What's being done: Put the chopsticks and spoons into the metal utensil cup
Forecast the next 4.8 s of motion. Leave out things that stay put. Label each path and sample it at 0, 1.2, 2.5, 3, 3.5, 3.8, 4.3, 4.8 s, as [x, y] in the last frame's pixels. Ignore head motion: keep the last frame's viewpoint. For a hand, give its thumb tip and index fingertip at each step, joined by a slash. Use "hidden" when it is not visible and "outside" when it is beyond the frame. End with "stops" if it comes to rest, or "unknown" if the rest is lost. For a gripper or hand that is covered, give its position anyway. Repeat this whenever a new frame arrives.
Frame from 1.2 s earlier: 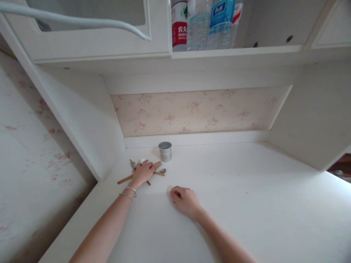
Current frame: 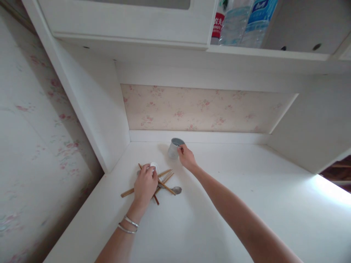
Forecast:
metal utensil cup: [175, 149] [195, 172] [195, 172] [195, 171] [195, 171] [194, 171] [192, 172] [190, 174]
dark wooden chopstick: [150, 186] [147, 191] hidden [126, 183] [142, 168] [141, 169] [145, 163] [184, 139]
wooden chopstick: [162, 185] [172, 180] stops
left hand: [155, 171]/[156, 169] [146, 174]/[144, 175] [142, 177]/[141, 175] [135, 178]/[138, 177] [140, 175]/[144, 163] [147, 174]/[145, 164] [145, 166]/[145, 159] [187, 145]/[185, 141]
right hand: [179, 148]/[179, 148] [210, 170]/[208, 167] [206, 169]/[201, 163] [193, 178]/[197, 163] [193, 178]/[197, 164] [194, 178]/[197, 164] [192, 180]/[196, 165] [190, 184]/[194, 166]

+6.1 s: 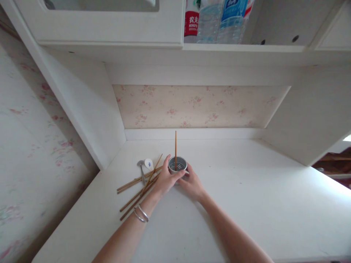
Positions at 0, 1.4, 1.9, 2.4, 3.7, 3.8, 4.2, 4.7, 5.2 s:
metal utensil cup: [178, 169] hidden [175, 172] [184, 178] stops
dark wooden chopstick: [176, 151] [176, 151] [176, 151] [176, 151] [187, 159] stops
wooden chopstick: [151, 176] [151, 170] [177, 143] [192, 149] [188, 157] stops
right hand: [176, 178]/[179, 162] [147, 174]/[147, 174] [176, 155]/[175, 148] [191, 160]/[190, 159] [188, 162]/[186, 163] stops

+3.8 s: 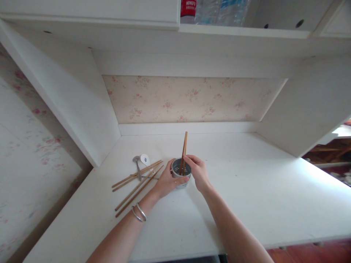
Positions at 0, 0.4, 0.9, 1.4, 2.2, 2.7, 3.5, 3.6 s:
wooden chopstick: [137, 174] [137, 174] [137, 174] [138, 175] [150, 168] [167, 137] [178, 153] [179, 152]
left hand: [188, 179]/[181, 160] [189, 179]/[183, 160] [148, 167]/[146, 168] [137, 176]/[139, 179] [155, 171]/[153, 175] [174, 145]/[174, 142] [183, 155]/[182, 153] [183, 156]/[182, 152]

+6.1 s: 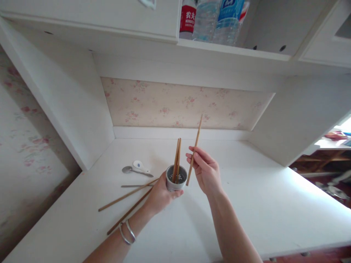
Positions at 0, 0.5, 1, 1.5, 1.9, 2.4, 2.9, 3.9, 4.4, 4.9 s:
wooden chopstick: [194, 150] [186, 154] [180, 160] hidden hidden hidden hidden hidden hidden hidden
wooden chopstick: [130, 194] [130, 194] [130, 194] [130, 194] [133, 189] [153, 143] [176, 158] hidden hidden hidden
wooden chopstick: [134, 207] [134, 207] [134, 207] [134, 207] [134, 207] [134, 207] [134, 207] [134, 207] [130, 197] [179, 142]
left hand: [183, 191]/[177, 172] [183, 191]/[176, 172] [183, 193]/[177, 171] [154, 178]/[154, 174] [139, 190]/[139, 193] [156, 146]/[154, 143] [179, 158]/[178, 157] unknown
right hand: [197, 155]/[195, 149] [186, 160]/[184, 158] [182, 162]/[178, 162] [181, 163]/[176, 165] [187, 161]/[176, 164] [190, 160]/[176, 164] [190, 160]/[177, 160] [142, 197]/[140, 196] [135, 192]/[133, 191] [185, 146]/[177, 138]

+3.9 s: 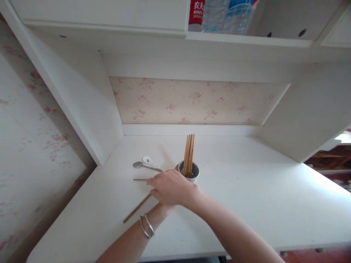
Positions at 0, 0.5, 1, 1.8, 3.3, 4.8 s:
wooden chopstick: [149, 196] [144, 189] [191, 137] [197, 155] hidden hidden
long thin metal spoon: [147, 180] [147, 180] [147, 180] [147, 180] [166, 153] [179, 163]
right hand: [155, 189]/[153, 188] [147, 184]/[145, 183] [195, 140]/[188, 133] [196, 159]/[197, 152] [197, 161]/[192, 166] [148, 164]/[146, 162]

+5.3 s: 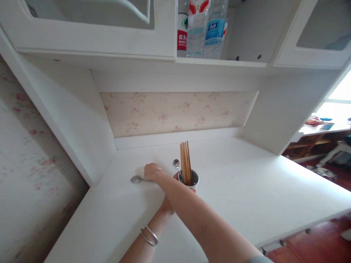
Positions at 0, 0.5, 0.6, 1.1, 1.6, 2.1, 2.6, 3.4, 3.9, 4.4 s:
metal utensil cup: [189, 181] [187, 188] [186, 189] [189, 186] [188, 187] [190, 185] [189, 186] [191, 185] stops
short metal spoon: [143, 180] [143, 180] [143, 180] [143, 180] [143, 180] [143, 180] [145, 183] [155, 159] [178, 172] [179, 175]
white ceramic spoon: [149, 168] [150, 161] [170, 156] [193, 169] [193, 175] [194, 179] stops
right hand: [144, 178]/[147, 173] [153, 161]/[151, 156] [172, 156]/[169, 151] [197, 164]/[195, 167] [195, 172]/[194, 170] [188, 182]/[191, 164] [187, 183]/[189, 166] [188, 184]/[191, 164] [188, 184]/[191, 164] [186, 193]/[190, 164]

